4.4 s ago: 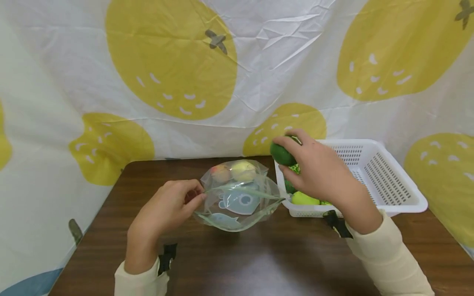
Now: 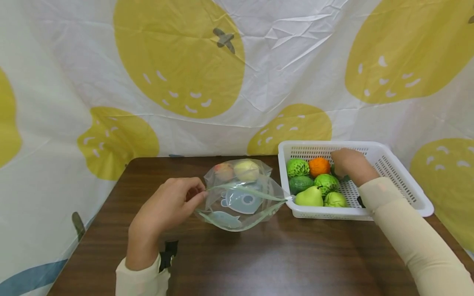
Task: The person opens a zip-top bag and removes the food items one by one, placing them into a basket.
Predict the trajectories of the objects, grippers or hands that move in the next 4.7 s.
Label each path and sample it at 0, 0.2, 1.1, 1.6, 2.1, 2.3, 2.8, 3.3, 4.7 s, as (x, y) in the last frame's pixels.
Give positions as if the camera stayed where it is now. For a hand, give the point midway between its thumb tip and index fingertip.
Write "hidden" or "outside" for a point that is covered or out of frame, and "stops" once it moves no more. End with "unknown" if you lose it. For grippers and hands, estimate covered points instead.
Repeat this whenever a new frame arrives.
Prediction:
left hand: (205, 193) (205, 193) (205, 193) (206, 192) (207, 190) (207, 189) (207, 188) (209, 190) (219, 193)

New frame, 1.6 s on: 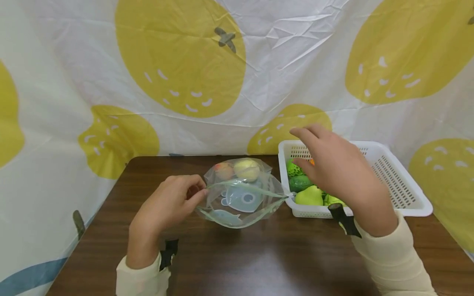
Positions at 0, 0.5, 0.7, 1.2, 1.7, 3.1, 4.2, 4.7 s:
left hand: (206, 190) (207, 188) (208, 187) (207, 187) (210, 188) (219, 192) (216, 192) (215, 191)
right hand: (286, 148) (266, 180) (252, 195) (235, 202) (229, 195) (229, 180) (225, 177) (233, 173)

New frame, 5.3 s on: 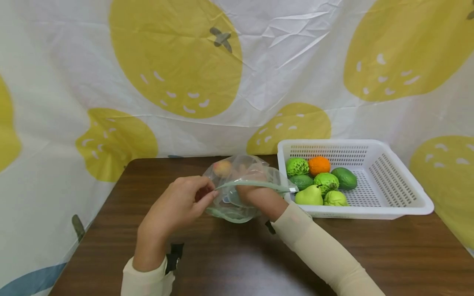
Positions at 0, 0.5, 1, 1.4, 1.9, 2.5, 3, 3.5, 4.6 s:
pale yellow pear: hidden hidden hidden (244, 204) (247, 210) (259, 205) (270, 176) (293, 144) (342, 144)
right hand: (239, 183) (237, 191) (237, 199) (241, 203) (247, 208) (254, 204) (267, 176) (285, 145) (328, 141)

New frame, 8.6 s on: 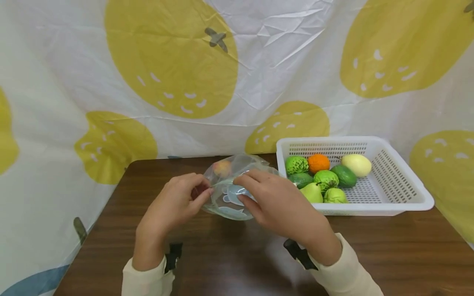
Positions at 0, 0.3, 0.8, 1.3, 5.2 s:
clear zip-top bag: (238, 185) (239, 184) (239, 184) (240, 183) (230, 179)

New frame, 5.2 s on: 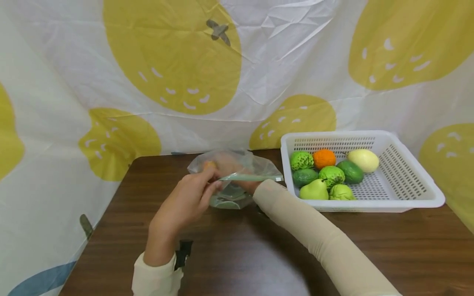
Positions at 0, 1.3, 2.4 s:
red-orange mango: hidden (232, 192) (299, 169)

